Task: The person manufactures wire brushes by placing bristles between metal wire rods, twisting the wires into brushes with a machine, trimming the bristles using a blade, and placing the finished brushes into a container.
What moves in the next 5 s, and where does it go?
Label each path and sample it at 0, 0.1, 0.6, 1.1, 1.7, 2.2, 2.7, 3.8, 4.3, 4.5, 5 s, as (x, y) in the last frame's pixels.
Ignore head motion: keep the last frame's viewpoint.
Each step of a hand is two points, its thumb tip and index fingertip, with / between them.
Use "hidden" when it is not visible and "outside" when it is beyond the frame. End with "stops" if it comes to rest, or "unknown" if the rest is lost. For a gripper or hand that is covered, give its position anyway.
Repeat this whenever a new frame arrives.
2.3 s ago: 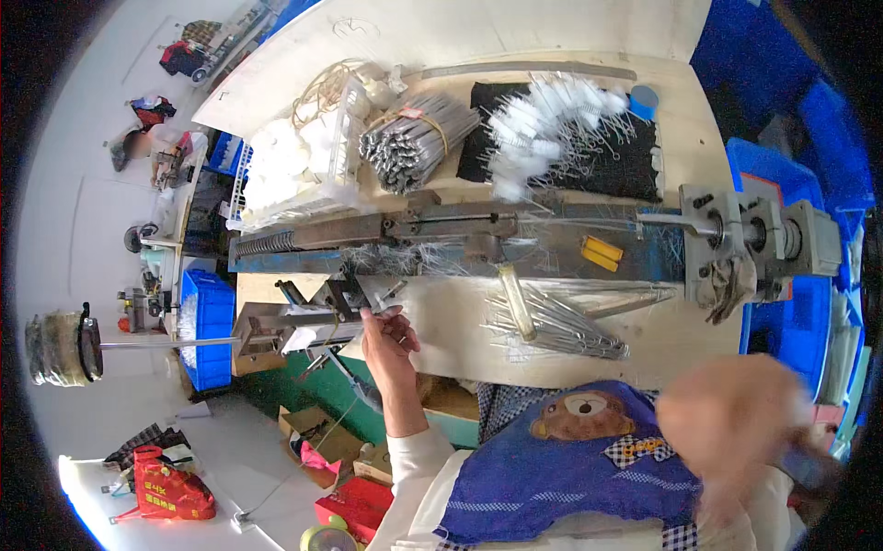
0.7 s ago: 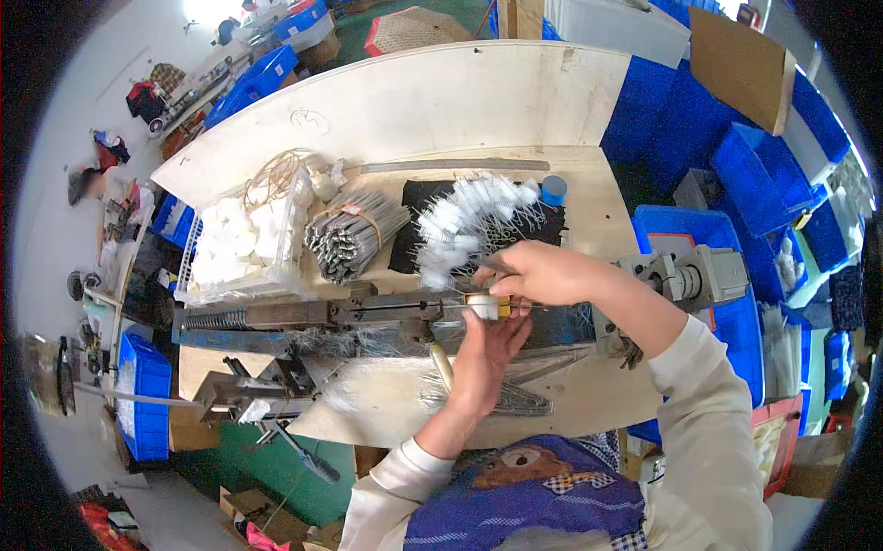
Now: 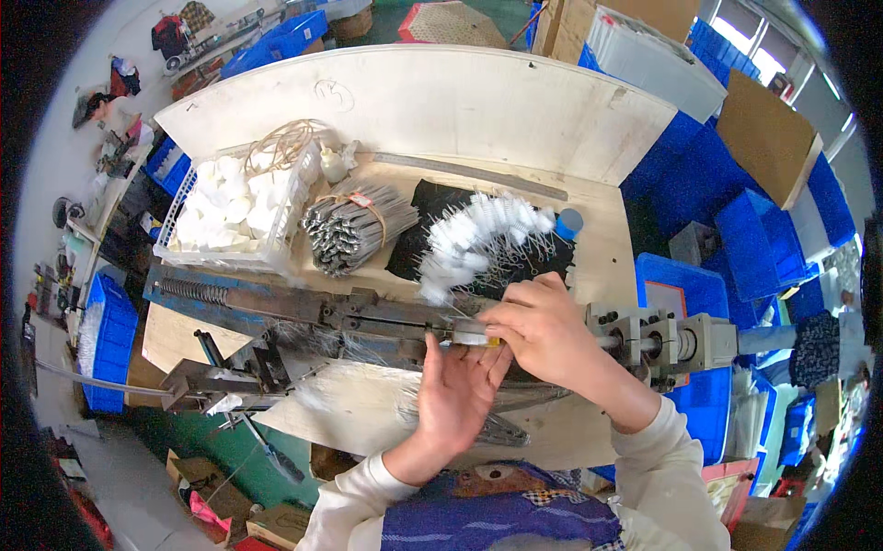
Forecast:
yellow grooved bristle holder: (480, 337) (477, 336) (478, 333) (480, 329) (514, 350) (514, 350) (514, 350) hidden hidden hidden hidden
flat metal blade: (470, 328) (475, 329) (511, 292) (505, 381) (498, 444) (540, 430) (580, 490) hidden (481, 345) (460, 333) (474, 385)
pale clamp lever handle: (446, 395) (446, 395) (446, 395) (446, 395) (446, 395) (446, 395) (446, 395) (446, 395) (446, 395) (359, 389) (440, 397)
dark cutter lever handle: (286, 466) (286, 466) (286, 466) (286, 466) (286, 466) (258, 468) (293, 478) stops
white bristle tuft / wire brush: (469, 337) (474, 337) (477, 334) (481, 325) (486, 332) (486, 332) (486, 332) hidden hidden hidden hidden
thin folded metal wire: hidden hidden hidden hidden hidden hidden hidden (546, 348) (520, 343) (508, 341) (476, 335)
left hand: (424, 333)/(484, 322) (423, 328)/(485, 319) (411, 332)/(478, 320) (425, 322)/(477, 316) (402, 455)/(359, 410) (261, 460)/(225, 450) (551, 456)/(559, 409) (538, 356)/(530, 363) (412, 391)/(422, 380) (355, 363)/(387, 389) (404, 423)/(383, 397)
right hand: (497, 336)/(491, 322) (504, 335)/(499, 327) (528, 320)/(532, 292) (544, 363)/(533, 317) (516, 435)/(512, 429) (538, 437)/(543, 416) (578, 461)/(581, 442) (546, 328)/(547, 318) (488, 350)/(474, 330) (467, 343)/(463, 330) (491, 370)/(483, 356)

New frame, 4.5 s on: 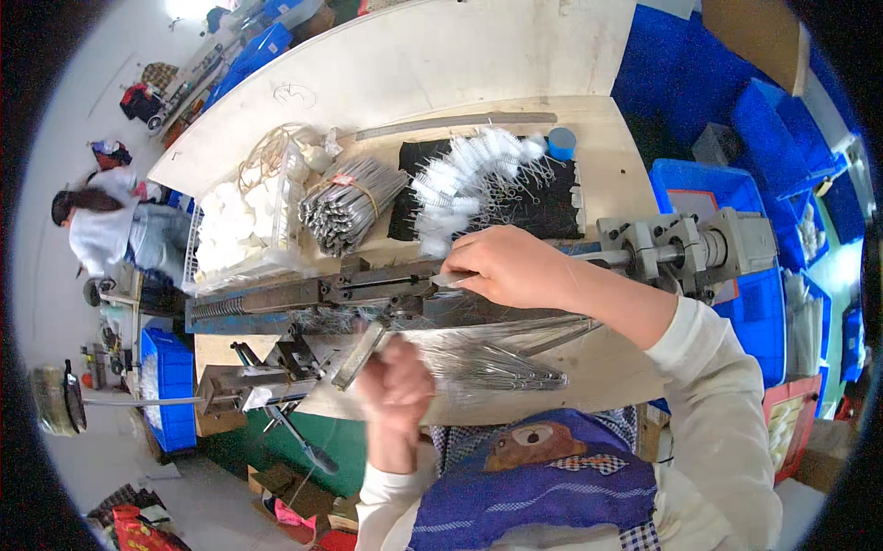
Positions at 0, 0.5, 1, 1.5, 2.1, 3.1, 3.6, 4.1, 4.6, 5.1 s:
yellow grooved bristle holder: hidden hidden (536, 286) (531, 293) (517, 240) (474, 275) (467, 269) (468, 276) (460, 261) (488, 287)
flat metal blade: (450, 278) (474, 329) hidden hidden hidden (468, 249) (457, 293) (463, 270) (505, 340) (536, 394)
pale clamp lever handle: (359, 354) (444, 347) stops
white bristle tuft / wire brush: hidden hidden hidden (384, 349) (463, 268) (462, 278) (454, 276) (453, 286) (451, 268) (469, 277)
left hand: (358, 330)/(384, 349) (426, 382)/(397, 359) (352, 409)/(349, 401) (397, 362)/(414, 375) (469, 275)/(493, 288) (407, 289)/(476, 262) (417, 287)/(479, 263) (407, 293)/(470, 271) (384, 284)/(453, 257) (453, 301)/(474, 278)
right hand: (458, 287)/(453, 275) (488, 310)/(477, 297) (539, 284)/(540, 264) (530, 291)/(535, 259) (555, 243)/(527, 220) (498, 253)/(483, 239) (487, 305)/(463, 293) (489, 273)/(474, 263) (524, 284)/(508, 240) (553, 387)/(547, 375)

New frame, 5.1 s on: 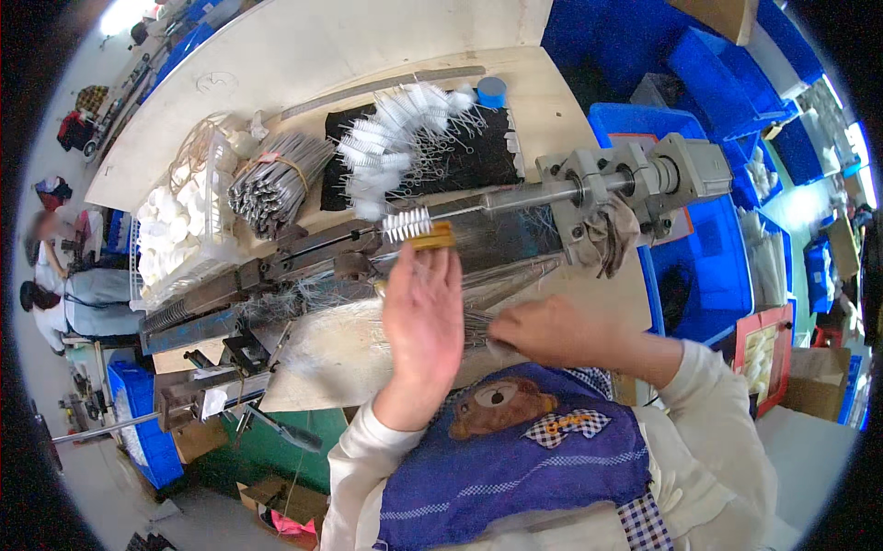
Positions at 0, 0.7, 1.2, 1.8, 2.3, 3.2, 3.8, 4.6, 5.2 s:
yellow grooved bristle holder: (433, 237) (464, 238) stops
flat metal blade: (502, 347) (658, 255) (515, 221) (497, 265) (484, 293) hidden hidden hidden hidden
bunch of white wire brushes: (397, 138) (397, 138) (397, 138) (397, 138) (397, 138) (399, 129) (370, 155) (368, 155) (377, 126)
dark cutter lever handle: (301, 438) (262, 469) (288, 454) stops
white bristle tuft / wire brush: (407, 225) (407, 225) (407, 225) (379, 128) hidden hidden hidden hidden hidden
left hand: (397, 255)/(416, 228) (274, 470)/(239, 477) (394, 349)/(403, 338) (445, 373)/(445, 349) (456, 317)/(433, 285) (394, 160)/(333, 166) (388, 171)/(386, 169) (387, 171)/(387, 154) (370, 193)/(329, 178)
right hand: (519, 337)/(510, 325) (619, 257)/(620, 241) (504, 230)/(499, 217) (435, 178)/(423, 163) (477, 300)/(480, 258) (400, 90)/(436, 75) (393, 201)/(371, 115) (422, 190)/(365, 128) (397, 152)/(385, 99)

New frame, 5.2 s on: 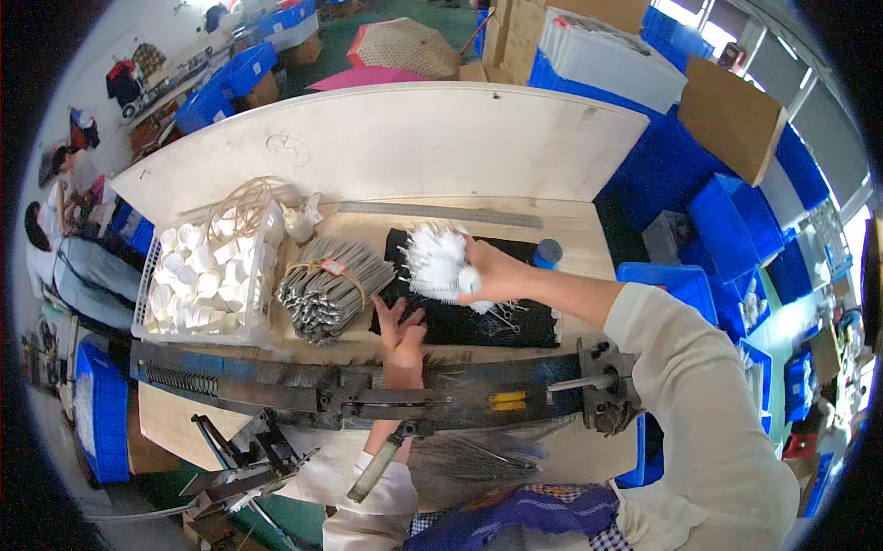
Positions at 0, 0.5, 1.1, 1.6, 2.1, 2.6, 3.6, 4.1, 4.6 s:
flat metal blade: hidden (502, 439) (502, 439) (502, 439) (502, 439) (518, 438) (555, 435) (522, 457) (544, 452)
bunch of white wire brushes: (441, 264) (708, 219) (646, 300) (621, 319) hidden hidden hidden hidden hidden
dark cutter lever handle: (297, 542) (297, 542) (297, 542) (297, 542) (297, 542) (297, 542) (285, 515) (320, 532) (320, 532)
left hand: (421, 327)/(378, 296) (393, 321)/(383, 284) (398, 325)/(375, 307) (388, 339)/(379, 319) (408, 503)/(417, 482) (327, 544)/(310, 535) (293, 514)/(259, 507) (456, 488)/(465, 476) (517, 464)/(528, 441)
right hand: (456, 298)/(451, 235) (694, 261)/(694, 215) (638, 318)/(658, 304) (639, 332)/(644, 323) (669, 474)/(665, 466) (526, 437)/(529, 424) (544, 446)/(552, 432) (526, 469)/(534, 454) (557, 456)/(559, 444)

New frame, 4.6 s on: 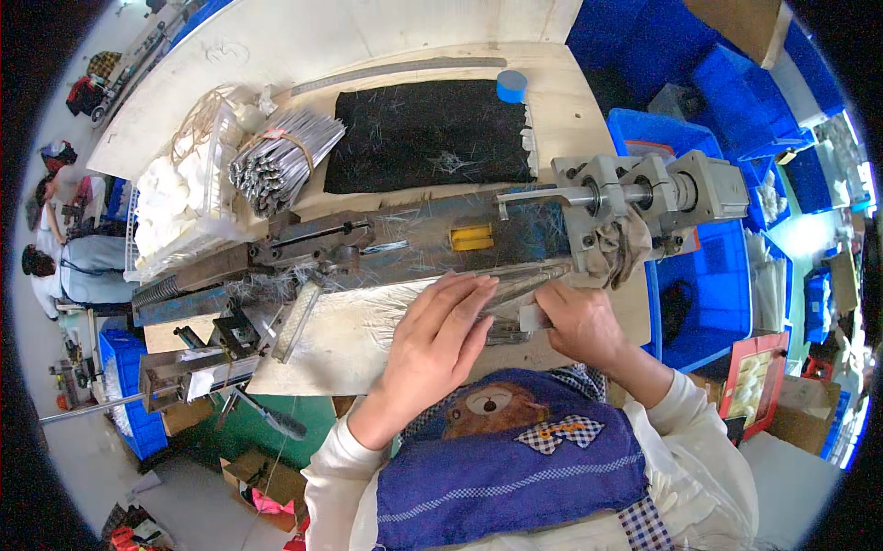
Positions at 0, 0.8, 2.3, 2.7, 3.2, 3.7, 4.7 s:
flat metal blade: (533, 317) (567, 291) (389, 119) hidden hidden hidden hidden
pale clamp lever handle: (295, 322) (295, 322) (394, 310) (386, 310) stops
thin folded metal wire: hidden (528, 280) (404, 225) stops
left hand: (483, 322)/(488, 287) (514, 294)/(510, 280) (397, 313)/(374, 304) (264, 107)/(256, 129) (264, 124)/(259, 156) (266, 167)/(286, 195) (306, 178)/(260, 116)
right hand: (548, 321)/(548, 304) (579, 285)/(566, 262) (406, 138)/(411, 147) (326, 137)/(344, 163) (326, 123)/(320, 150) (236, 133)/(253, 135) (451, 85)/(467, 83)

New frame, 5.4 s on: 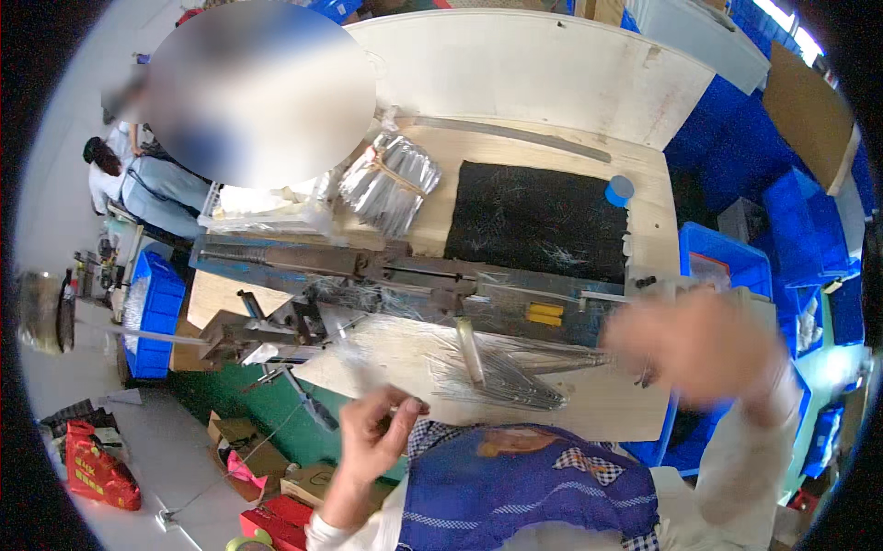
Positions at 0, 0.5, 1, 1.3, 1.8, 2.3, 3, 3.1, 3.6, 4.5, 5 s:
yellow grooved bristle holder: (544, 314) (549, 292) (563, 316) (549, 310) hidden hidden (543, 276) (543, 274) (517, 275) stops
flat metal blade: hidden hidden hidden hidden hidden (564, 338) (556, 243) (553, 236) (529, 274) (529, 269) hidden
white bristle tuft: hidden (349, 301) (356, 314) (362, 325) (571, 294) (538, 275) (528, 266) (528, 268) (524, 278) stops
left hand: (416, 396)/(420, 399) (344, 334)/(370, 346) (360, 323)/(380, 332) (371, 325)/(389, 337) (569, 299)/(571, 329) (540, 284)/(552, 305) (524, 278)/(544, 298) (527, 280)/(548, 296) (469, 271)/(542, 267) (468, 263)/(536, 267) (449, 277)/(520, 271)
right hand: (634, 345)/(638, 336) (559, 302)/(571, 286) (573, 320)/(590, 290) (557, 311)/(570, 291) (567, 308)/(571, 306) (579, 347)/(585, 334) (551, 270)/(547, 263) (547, 265)/(543, 258) (552, 299)/(537, 266) (557, 282)/(548, 270) (583, 309)/(577, 264)

